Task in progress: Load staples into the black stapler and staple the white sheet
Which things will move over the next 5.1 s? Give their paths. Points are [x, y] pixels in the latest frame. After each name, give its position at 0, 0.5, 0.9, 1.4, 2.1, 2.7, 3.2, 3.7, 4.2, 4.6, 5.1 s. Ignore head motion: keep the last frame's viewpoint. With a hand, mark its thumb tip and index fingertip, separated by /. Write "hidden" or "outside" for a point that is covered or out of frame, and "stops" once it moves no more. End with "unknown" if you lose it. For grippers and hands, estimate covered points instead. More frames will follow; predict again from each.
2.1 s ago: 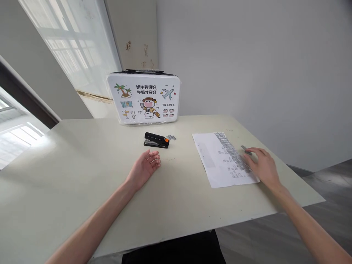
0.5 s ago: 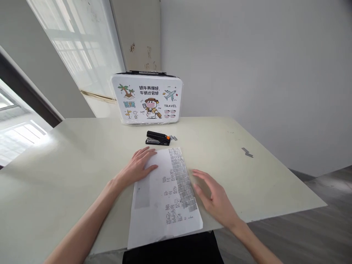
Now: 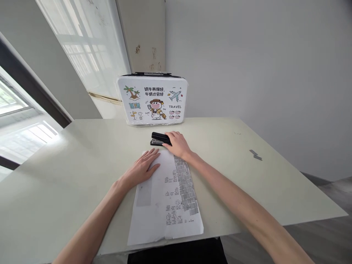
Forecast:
black stapler: [162, 139] [202, 161] [222, 175] stops
strip of staples: [176, 138] [176, 138] [176, 138] [176, 138] [176, 138] [176, 138] [175, 138] [184, 145] [201, 161] [200, 164] [198, 177]
left hand: [161, 166]/[163, 155] [159, 167]/[161, 156] [164, 166]/[165, 156] [180, 170]/[186, 170] [209, 182]/[207, 175] [196, 179]/[193, 176] [177, 141]/[174, 136] [178, 142]/[181, 145] [197, 156]/[207, 163] [193, 161]/[195, 161] [183, 167]/[183, 170]
right hand: [163, 142]/[163, 135] [205, 162]/[203, 157] [227, 175]/[219, 169] [239, 166]/[227, 166] [226, 175]/[223, 170] [224, 177]/[222, 171] [223, 176]/[221, 170] [224, 176]/[222, 170] [207, 170]/[204, 160] [205, 167]/[198, 164] [202, 177]/[198, 178]

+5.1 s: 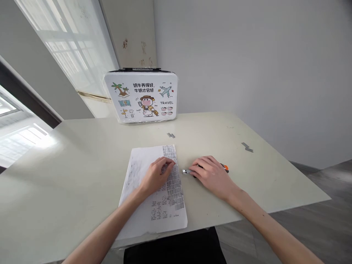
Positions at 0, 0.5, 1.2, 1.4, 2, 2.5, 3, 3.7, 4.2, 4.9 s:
black stapler: [212, 169] [212, 169] [212, 169] [211, 170] [211, 170] [208, 172] [207, 184] [203, 184] stops
white printed sheet: [153, 188] [153, 188] [153, 188] [153, 188] [153, 188] [154, 186] [152, 190] [162, 174] [162, 174] [161, 177]
left hand: [173, 163]/[174, 166] [173, 164]/[175, 167] [178, 171]/[179, 170] [184, 174]/[184, 172] [201, 176]/[195, 169] [167, 205]/[171, 184] [144, 235]/[176, 214] [163, 208]/[189, 199] [163, 209]/[190, 202] [166, 210]/[194, 199]
right hand: [192, 171]/[189, 173] [191, 171]/[189, 173] [207, 163]/[202, 156] [226, 152]/[216, 158] [218, 152]/[209, 160] [208, 172]/[205, 169] [207, 185]/[203, 182] [195, 164]/[189, 170] [195, 167]/[190, 172] [195, 166]/[194, 177]

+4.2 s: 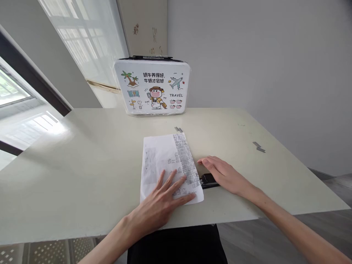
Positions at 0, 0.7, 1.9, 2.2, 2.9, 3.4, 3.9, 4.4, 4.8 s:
black stapler: [212, 180] [211, 181] [209, 181] [209, 181] [206, 181] [204, 182] [207, 181] [226, 176] [233, 176]
left hand: [168, 201]/[197, 196] [171, 202]/[200, 194] [192, 199]/[209, 191] [191, 200]/[207, 193] [193, 200]/[209, 192] [193, 201]/[210, 192] [192, 200]/[208, 192] [160, 195]/[168, 174] [145, 198]/[151, 173]
right hand: [204, 161]/[197, 167] [204, 161]/[201, 172] [200, 168]/[194, 161] [199, 167]/[194, 161] [198, 169]/[193, 160] [198, 170]/[191, 162] [199, 168]/[189, 161] [226, 181]/[223, 174] [233, 177]/[233, 170]

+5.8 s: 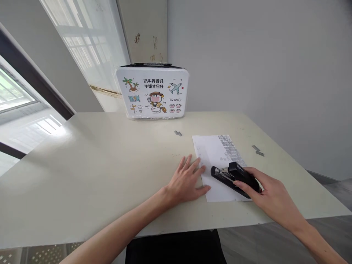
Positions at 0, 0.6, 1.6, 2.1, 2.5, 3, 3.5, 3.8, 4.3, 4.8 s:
black stapler: [237, 180] [203, 163] [178, 157] [173, 158] [180, 149] [182, 151] [179, 145] [170, 140] stops
white printed sheet: [222, 166] [232, 164] stops
strip of staples: hidden hidden [159, 156] [154, 157] [150, 158] [148, 158] [147, 158] [150, 158] [160, 158] hidden
left hand: [210, 189]/[206, 167] [172, 153]/[175, 151] [148, 144]/[151, 145] [150, 143]/[161, 147] [151, 146]/[155, 144] [166, 159]/[170, 147] [150, 146]/[151, 145] [147, 144]/[153, 144] [151, 145]/[159, 144] [149, 145]/[156, 144]
right hand: [235, 180]/[238, 174] [201, 164]/[202, 160] [179, 156]/[181, 155] [180, 161]/[166, 161] [187, 154]/[177, 148] [182, 154]/[178, 147] [179, 149]/[179, 142] [166, 144]/[166, 137] [161, 159]/[159, 159] [189, 157]/[187, 155]

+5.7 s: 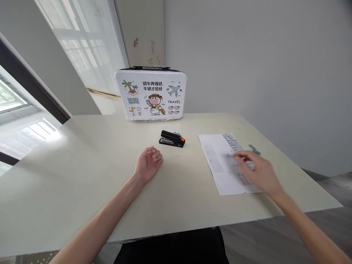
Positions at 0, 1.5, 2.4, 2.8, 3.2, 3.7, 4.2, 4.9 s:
black stapler: [172, 139] [172, 139] [172, 139] [172, 139] [207, 162] [213, 171] stops
white printed sheet: [230, 162] [162, 198] [161, 198] [161, 198] [154, 190] stops
left hand: [155, 147]/[151, 154] [162, 170]/[165, 161] [132, 147]/[133, 150] [140, 153]/[137, 152] [141, 154]/[137, 150] [164, 160]/[164, 161] [197, 174]/[194, 172] [172, 136]/[172, 137]
right hand: [237, 159]/[234, 158] [177, 177]/[176, 164] [197, 148]/[195, 150] [175, 141]/[177, 138] [213, 164]/[210, 159] [229, 166]/[220, 164] [217, 176]/[216, 166] [218, 174]/[217, 165]

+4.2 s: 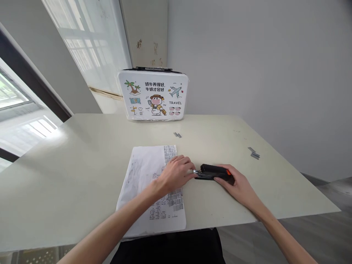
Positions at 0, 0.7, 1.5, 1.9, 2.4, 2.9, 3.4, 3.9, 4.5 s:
black stapler: [215, 173] [214, 171] [214, 172] [215, 172] [215, 171] [215, 172] [216, 171] [216, 173] [210, 186]
strip of staples: [176, 134] [172, 135] [191, 168] [191, 167] [191, 166] [191, 171] [193, 173] hidden hidden
left hand: [196, 175]/[194, 173] [172, 137]/[172, 138] [192, 170]/[195, 168] [193, 172]/[196, 174] [190, 167]/[195, 167] [193, 172]/[193, 172] [187, 176]/[188, 173] [204, 175]/[197, 171] [158, 239]/[168, 205]
right hand: [216, 177]/[215, 168] [217, 175]/[216, 167] [217, 175]/[216, 166] [217, 175]/[216, 167] [218, 175]/[217, 167] [218, 175]/[217, 167] [221, 173]/[218, 166] [221, 174]/[218, 168] [217, 187]/[213, 181]

